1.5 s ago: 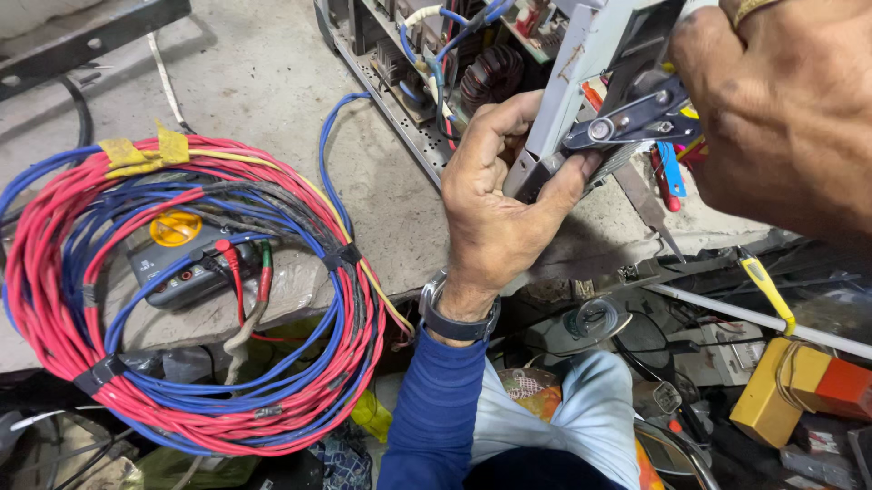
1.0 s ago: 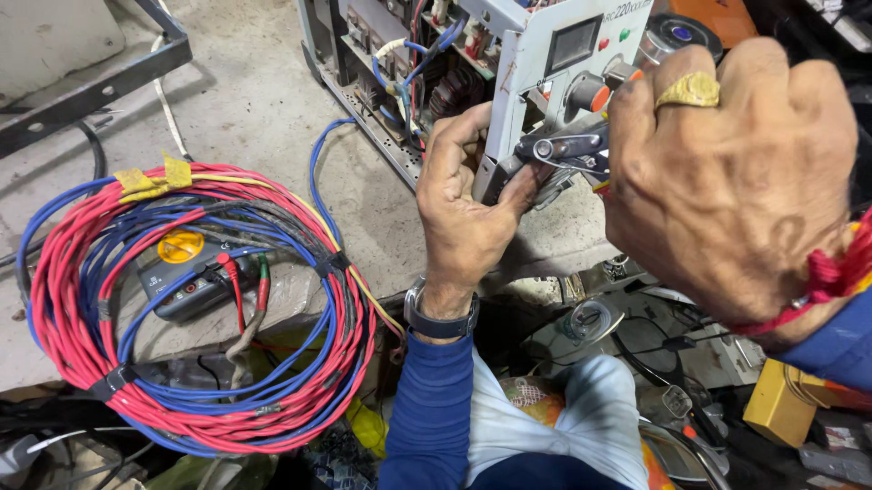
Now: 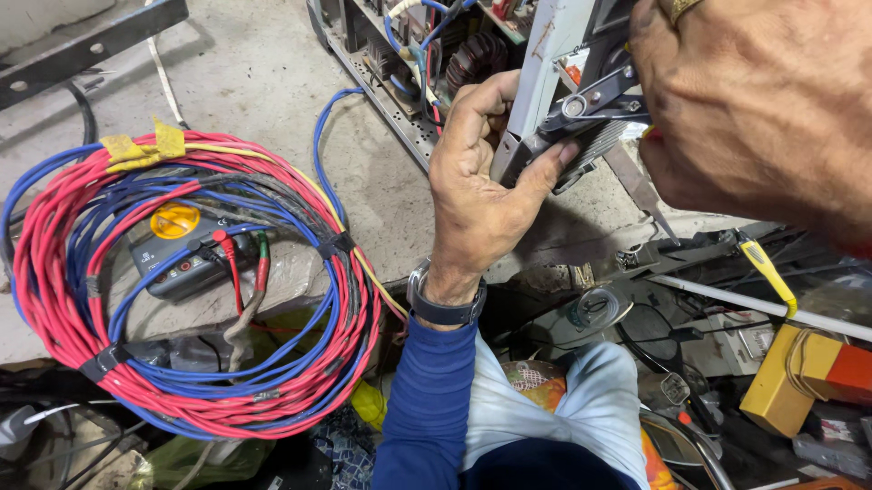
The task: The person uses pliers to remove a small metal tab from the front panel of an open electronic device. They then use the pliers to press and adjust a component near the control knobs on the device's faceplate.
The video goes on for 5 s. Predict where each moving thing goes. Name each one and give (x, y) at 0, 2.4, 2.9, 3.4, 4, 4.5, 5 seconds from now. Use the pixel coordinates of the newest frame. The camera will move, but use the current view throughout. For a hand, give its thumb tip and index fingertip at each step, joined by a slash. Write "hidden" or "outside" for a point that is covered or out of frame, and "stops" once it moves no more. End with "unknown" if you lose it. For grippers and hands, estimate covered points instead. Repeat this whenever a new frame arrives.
pliers with red and yellow handles: (613, 101) (612, 108) (620, 97) (611, 85) (625, 78) (624, 80) (636, 73)
left hand: (566, 146)/(527, 84) (574, 141)/(527, 89) (572, 142)/(524, 91) (577, 136)/(527, 95) (573, 119)/(525, 84) (574, 123)/(523, 86) (591, 136)/(529, 89)
right hand: (669, 109)/(679, 1) (705, 91)/outside (722, 84)/(691, 39) (647, 123)/(612, 69) (679, 94)/(632, 0) (675, 101)/outside (679, 86)/(665, 2)

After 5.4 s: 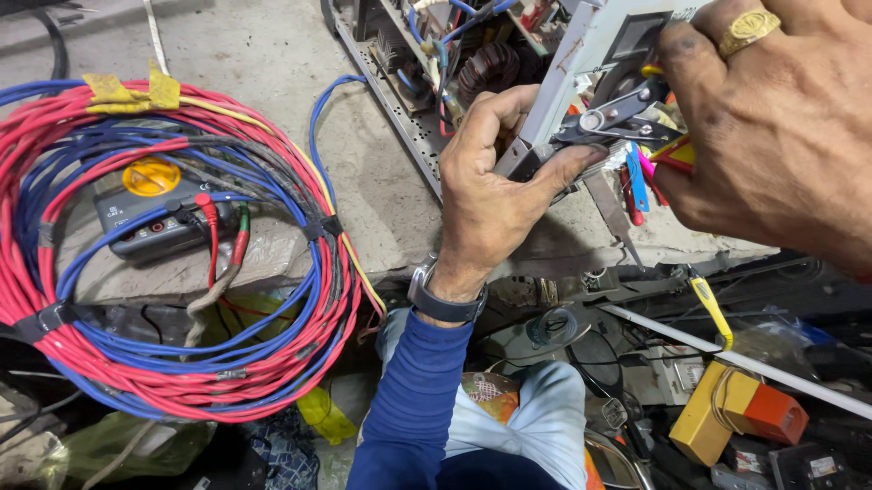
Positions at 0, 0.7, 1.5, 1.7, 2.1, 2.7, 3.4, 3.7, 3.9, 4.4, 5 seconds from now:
pliers with red and yellow handles: (632, 117) (634, 117) (633, 126) (634, 124) (634, 119) (638, 123) (765, 66) (831, 210) (708, 342) (707, 336) (725, 303)
left hand: (591, 153)/(544, 99) (606, 155)/(556, 102) (605, 155)/(558, 101) (603, 155)/(556, 97) (606, 158)/(561, 102) (611, 151)/(574, 108) (613, 150)/(585, 99) (626, 161)/(594, 99) (636, 167)/(608, 97) (597, 119)/(575, 75) (671, 93)/(638, 53)
right hand: (663, 156)/(682, 38) (678, 147)/(684, 55) (675, 163)/(688, 53) (669, 156)/(693, 47) (682, 148)/(679, 62) (661, 158)/(654, 78) (686, 178)/(711, 91) (761, 279)/(784, 176) (721, 374)/(713, 272) (680, 347)/(700, 270) (700, 308)/(720, 267)

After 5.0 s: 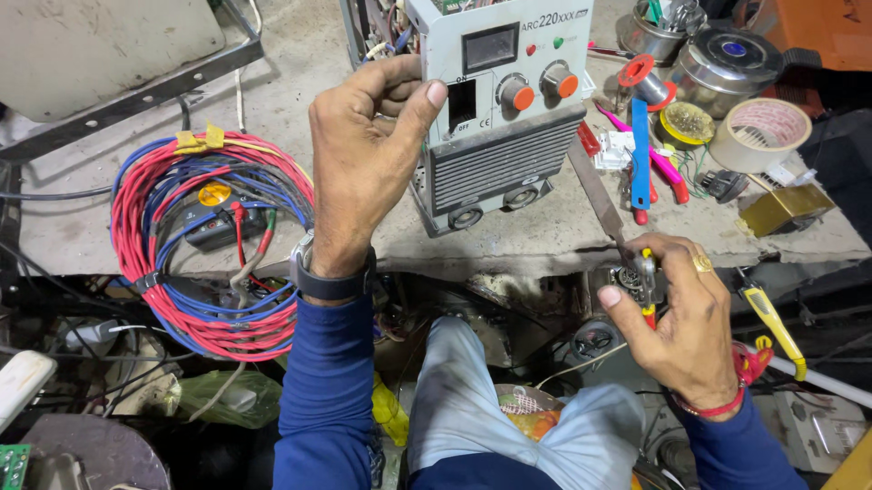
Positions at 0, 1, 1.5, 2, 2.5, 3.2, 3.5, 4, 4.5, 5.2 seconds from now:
pliers with red and yellow handles: (643, 289) (561, 342) (571, 320) (536, 255) (487, 163) (478, 163) (481, 160) (483, 159) (485, 152) (471, 151)
left hand: (441, 85)/(428, 62) (411, 125)/(411, 101) unknown
right hand: (612, 292)/(639, 251) (531, 385)/(555, 308) (533, 356)/(575, 266) (502, 300)/(566, 210) (464, 198)/(513, 126) (472, 193)/(491, 128) (476, 199)/(493, 134) (462, 181)/(507, 127) (481, 178)/(504, 123) (436, 181)/(506, 119)

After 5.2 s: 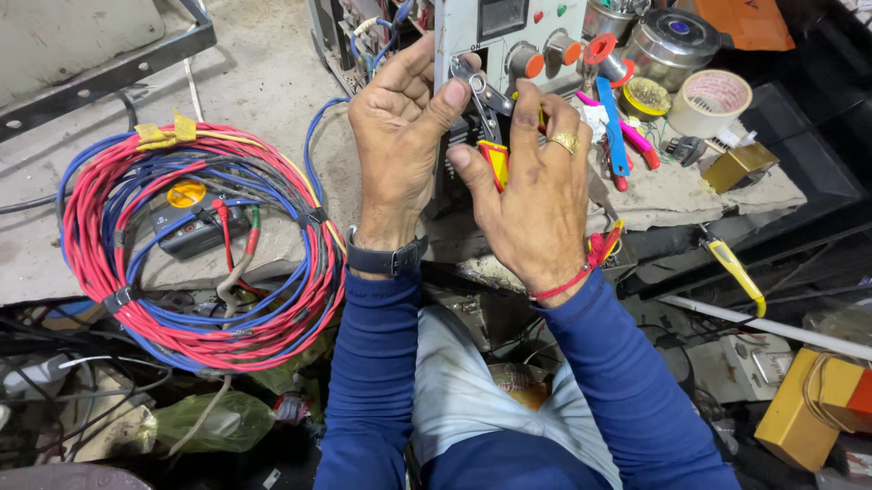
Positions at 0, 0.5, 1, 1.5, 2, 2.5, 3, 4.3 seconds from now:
pliers with red and yellow handles: (492, 120) (499, 111) (499, 114) (498, 114) (507, 108) (506, 114) (504, 115) (499, 104)
right hand: (456, 153)/(527, 84) (453, 143)/(537, 90) (452, 134)/(535, 86) (455, 138)/(533, 84) (467, 126)/(535, 95) (468, 135)/(549, 82) (465, 133)/(533, 98) (492, 150)/(539, 108)

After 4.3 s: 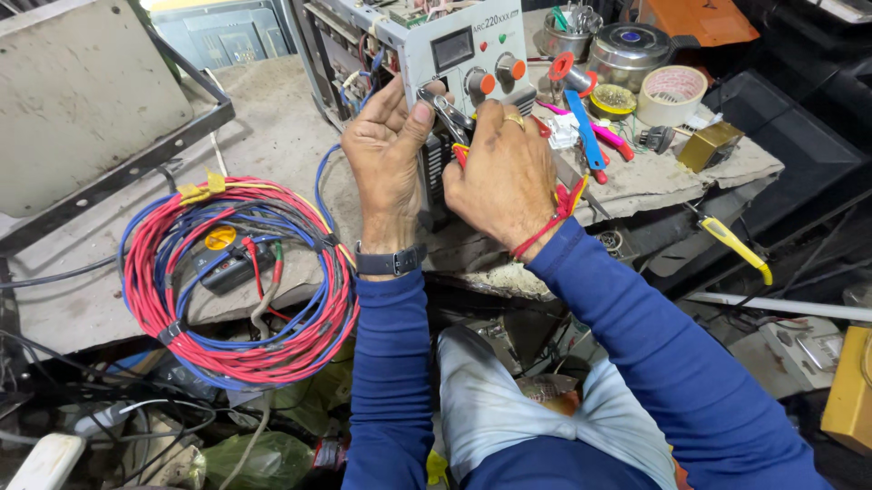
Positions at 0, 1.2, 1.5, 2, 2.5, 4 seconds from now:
pliers with red and yellow handles: (456, 125) (565, 223) (555, 239) (559, 251) stops
left hand: (431, 106)/(414, 67) (430, 77)/(410, 74) (416, 72)/(408, 83) (435, 89)/(414, 75) (420, 78)/(416, 116) (538, 233)/(537, 241)
right hand: (458, 162)/(489, 123) (546, 247)/(562, 197) (535, 261)/(547, 219) (540, 269)/(543, 242) (545, 272)/(551, 231) (562, 264)/(539, 196)

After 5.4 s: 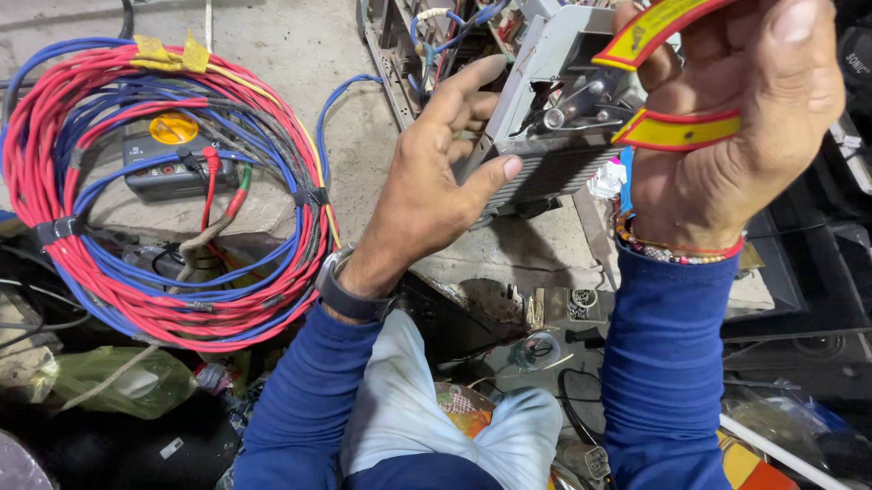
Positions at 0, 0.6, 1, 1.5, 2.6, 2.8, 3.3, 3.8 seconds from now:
pliers with red and yellow handles: (613, 98) (620, 83) (629, 79) (594, 84) (483, 32) (474, 40) (513, 91) (536, 62)
left hand: (515, 166)/(497, 63) (521, 155)/(524, 63) (532, 152)/(533, 73) (535, 149)/(536, 74) (527, 93)/(513, 60) (528, 96)/(518, 52) (519, 108)/(521, 60) (516, 165)/(492, 86)
right hand: (776, 93)/(767, 10) (822, 51)/(764, 16) (838, 26)/(750, 33) (676, 28)/(636, 47) (526, 76)/(512, 34) (493, 65)/(490, 50) (515, 58)/(509, 43) (533, 15)/(528, 6)

